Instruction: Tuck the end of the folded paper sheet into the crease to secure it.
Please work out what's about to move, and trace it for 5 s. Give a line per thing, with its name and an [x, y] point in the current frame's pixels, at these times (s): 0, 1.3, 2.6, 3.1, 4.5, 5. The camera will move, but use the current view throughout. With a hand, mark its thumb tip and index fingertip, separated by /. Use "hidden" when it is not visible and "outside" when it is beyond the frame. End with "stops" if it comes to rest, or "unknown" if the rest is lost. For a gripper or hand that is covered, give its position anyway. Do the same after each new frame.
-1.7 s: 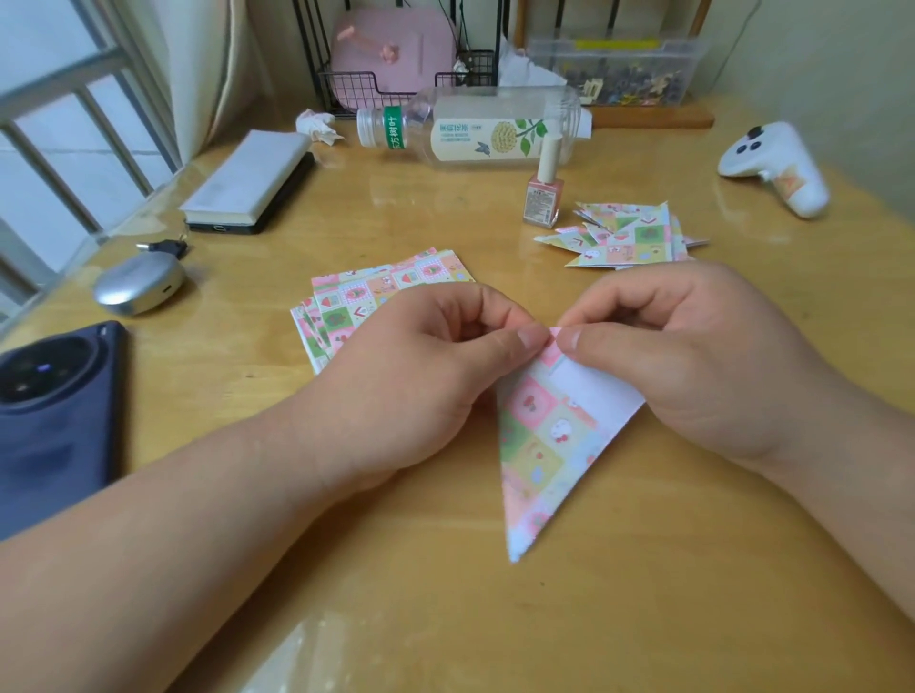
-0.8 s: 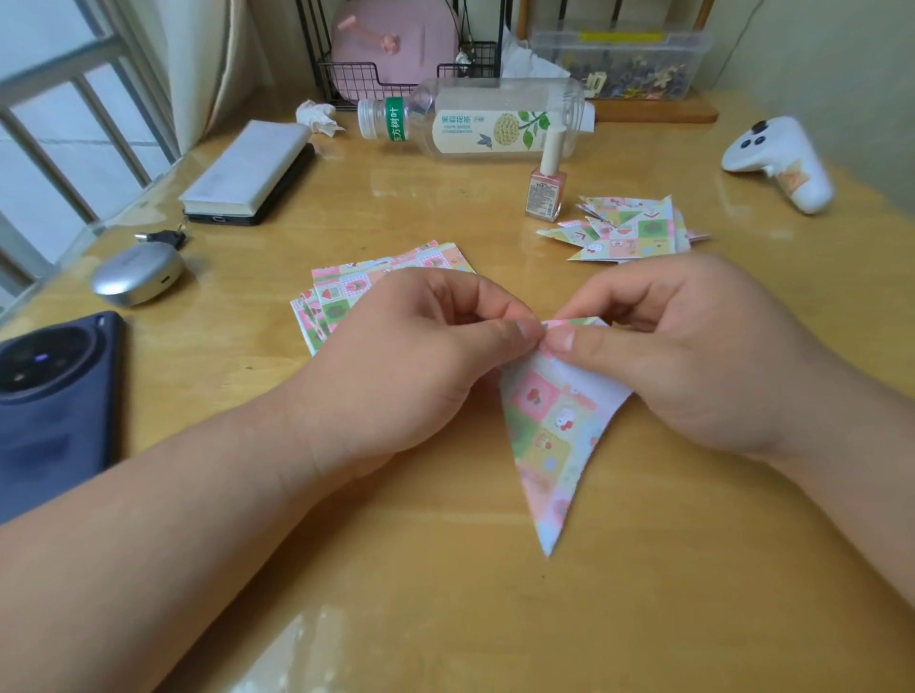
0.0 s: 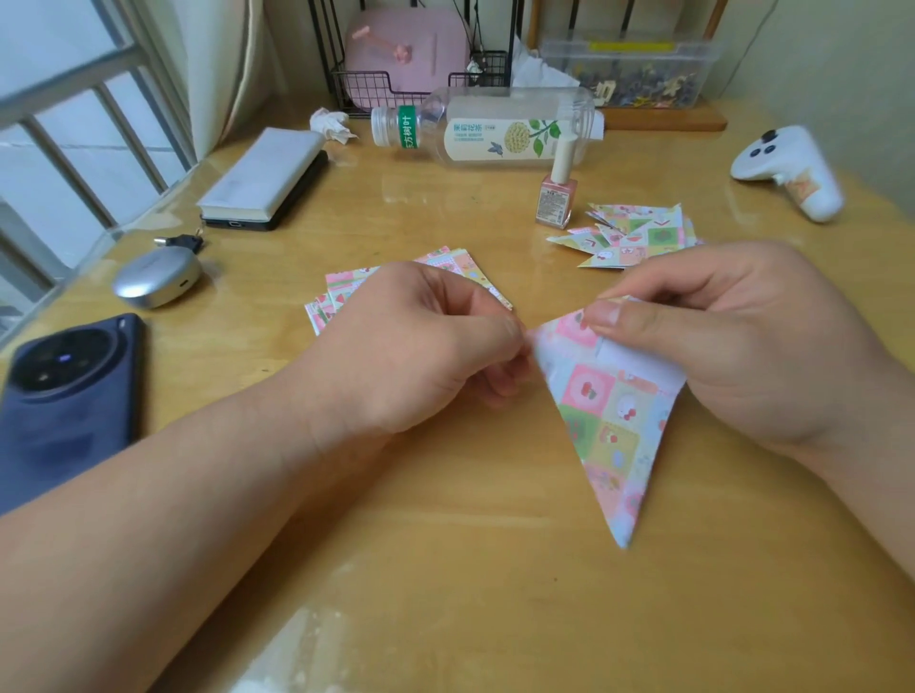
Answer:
folded patterned origami paper: [609, 404] [613, 348] [606, 329] [590, 317] [583, 293] [596, 302]
left hand: [511, 346]/[522, 370] [549, 327]/[552, 329] [535, 329]/[521, 303] [525, 323]/[517, 299] [548, 332]/[544, 310] [580, 378]/[535, 399]
right hand: [578, 315]/[583, 324] [582, 331]/[536, 303] [664, 328]/[578, 289] [601, 297]/[623, 294] [576, 334]/[580, 246] [601, 353]/[594, 242]

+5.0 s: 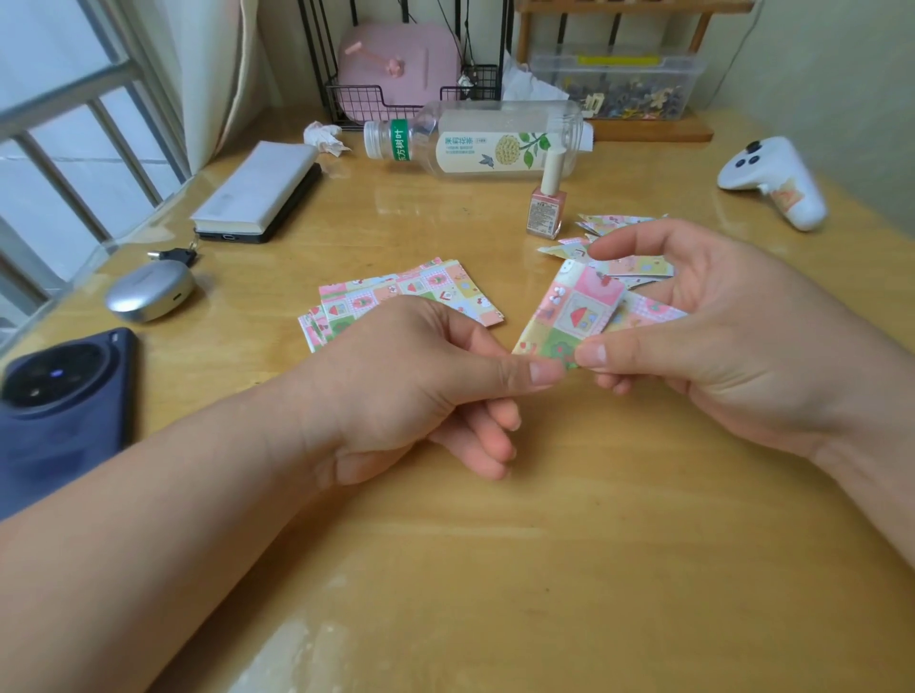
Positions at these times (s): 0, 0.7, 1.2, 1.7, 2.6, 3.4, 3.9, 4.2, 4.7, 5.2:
folded patterned origami paper: [583, 314] [581, 265] [573, 300] [559, 340] [574, 335] [574, 364] [529, 348] [532, 357] [479, 294] [503, 309]
left hand: [568, 389]/[525, 410] [594, 345]/[500, 379] [559, 340]/[530, 415] [577, 383]/[558, 388] [552, 378]/[504, 301] [572, 372]/[547, 417] [567, 369]/[574, 396] [561, 341]/[560, 393] [509, 278]/[509, 322] [570, 376]/[566, 381]
right hand: [588, 365]/[581, 254] [579, 338]/[570, 365] [581, 374]/[572, 391] [566, 413]/[560, 416] [590, 391]/[589, 381] [598, 432]/[616, 427] [575, 352]/[569, 376] [569, 342]/[577, 375] [612, 339]/[589, 353] [566, 359]/[584, 377]

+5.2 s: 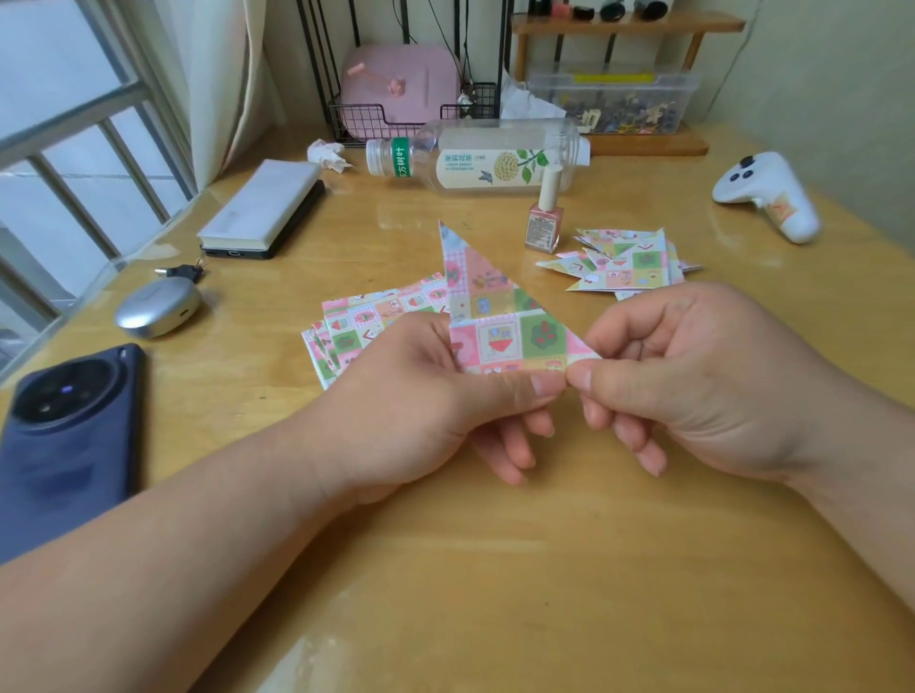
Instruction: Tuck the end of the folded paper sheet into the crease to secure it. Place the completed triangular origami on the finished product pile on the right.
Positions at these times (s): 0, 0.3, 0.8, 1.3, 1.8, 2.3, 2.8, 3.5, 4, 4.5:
folded patterned origami paper: [500, 326] [473, 296] [510, 318] [549, 309] [530, 313] [508, 313] [491, 310] [510, 343] [495, 344] [529, 300]
left hand: [566, 391]/[563, 396] [532, 370]/[529, 391] [535, 389]/[554, 408] [505, 382]/[519, 404] [566, 358]/[576, 375] [551, 367]/[536, 392] [541, 359]/[551, 371] [482, 273]/[517, 314] [436, 250]/[498, 289] [512, 317]/[526, 299]
right hand: [562, 374]/[580, 392] [611, 349]/[634, 351] [575, 360]/[584, 400] [601, 395]/[638, 393] [591, 380]/[620, 403] [582, 392]/[596, 403] [555, 368]/[533, 300] [561, 377]/[537, 317] [583, 378]/[578, 371] [603, 334]/[604, 321]

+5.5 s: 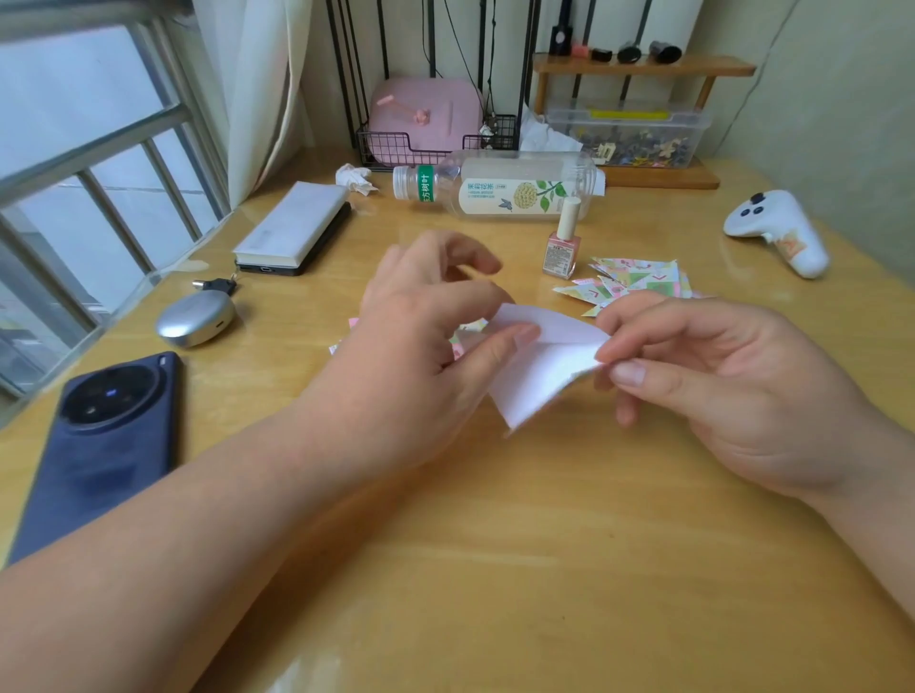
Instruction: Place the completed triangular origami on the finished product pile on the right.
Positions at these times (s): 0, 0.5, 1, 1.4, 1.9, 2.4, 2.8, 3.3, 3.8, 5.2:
folded patterned origami paper: [540, 360] [555, 375] [575, 437] [600, 450] [589, 479] [597, 473] [565, 413] [640, 449] [688, 443] [613, 438]
left hand: [522, 324]/[506, 341] [554, 352]/[537, 347] [599, 422]/[577, 367] [604, 425]/[589, 405] [574, 377]/[569, 393] [580, 389]/[570, 401] [538, 342]/[539, 361] [542, 404]/[554, 436] [554, 442]/[592, 374] [561, 424]/[571, 444]
right hand: [625, 370]/[606, 357] [618, 358]/[581, 313] [592, 409]/[574, 317] [595, 368]/[613, 391] [585, 411]/[602, 426] [626, 403]/[607, 418] [663, 359]/[660, 373] [597, 400]/[599, 422] [641, 403]/[653, 416] [585, 424]/[585, 325]

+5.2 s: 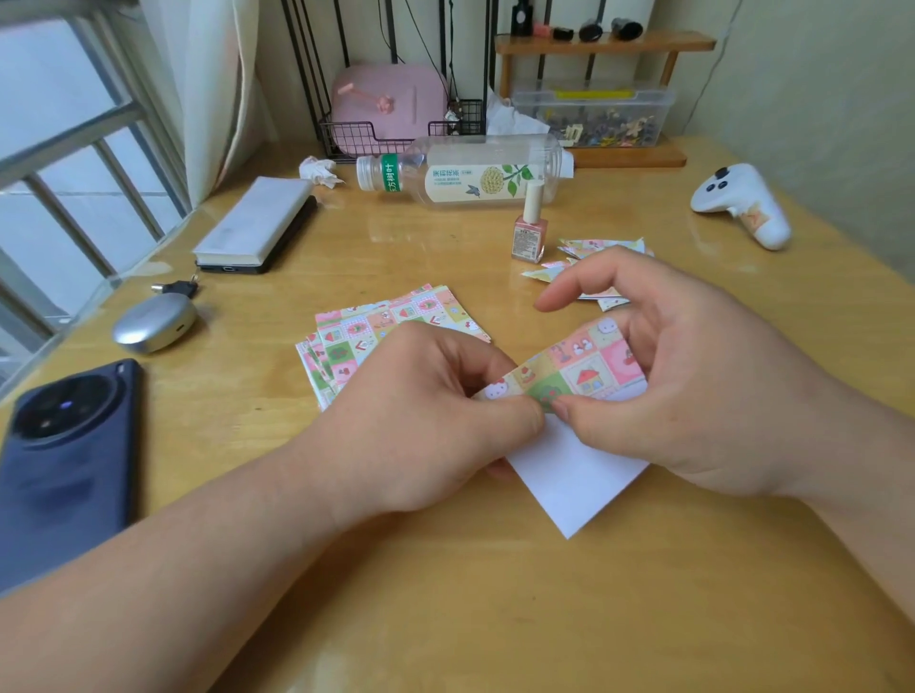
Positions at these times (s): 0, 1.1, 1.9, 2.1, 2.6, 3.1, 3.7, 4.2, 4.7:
folded patterned origami paper: [575, 417] [619, 376] [562, 304] [558, 305] [550, 338] [547, 321] [537, 338] [531, 326] [541, 323]
left hand: [523, 407]/[535, 426] [466, 352]/[488, 330] [513, 335]/[500, 334] [509, 340]/[478, 303] [537, 380]/[527, 395] [543, 373]/[530, 393] [537, 404]/[521, 422] [534, 389]/[536, 399] [534, 385]/[539, 404]
right hand: [547, 405]/[540, 306] [597, 400]/[591, 292] [577, 346]/[568, 329] [575, 335]/[573, 331] [555, 360]/[579, 284] [550, 379]/[537, 388] [587, 353]/[595, 374] [535, 397]/[532, 393] [528, 351]/[542, 373]

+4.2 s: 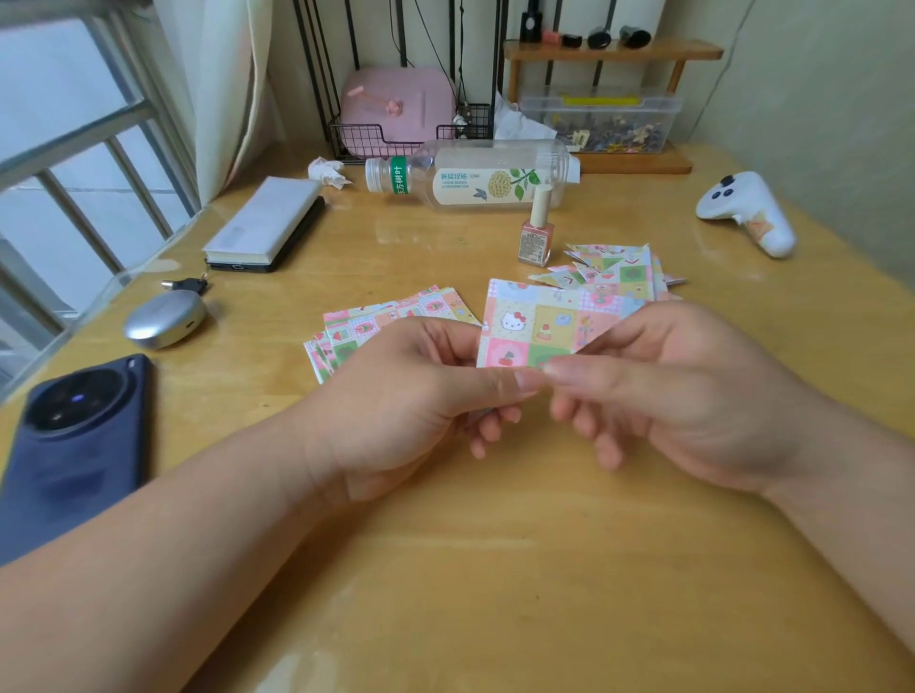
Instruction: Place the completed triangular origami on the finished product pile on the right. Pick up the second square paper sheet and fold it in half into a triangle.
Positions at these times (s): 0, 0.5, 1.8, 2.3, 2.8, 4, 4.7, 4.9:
folded patterned origami paper: [540, 329] [550, 326] [673, 242] [575, 352] [575, 423] [642, 287] stops
square patterned paper sheet: [397, 319] [397, 319] [397, 319] [397, 319] [397, 319] [450, 324] [436, 313] [458, 280]
left hand: [542, 391]/[544, 400] [542, 387]/[547, 405] [492, 366]/[505, 379] [556, 413]/[552, 430] [549, 389]/[512, 423] [461, 344]/[446, 321] [420, 305]/[422, 326] [433, 275]/[433, 280]
right hand: [543, 399]/[539, 394] [536, 353]/[550, 376] [661, 257]/[692, 296] [566, 348]/[608, 360] [588, 347]/[598, 354] [575, 370]/[600, 373] [573, 384]/[583, 384] [573, 382]/[583, 381]

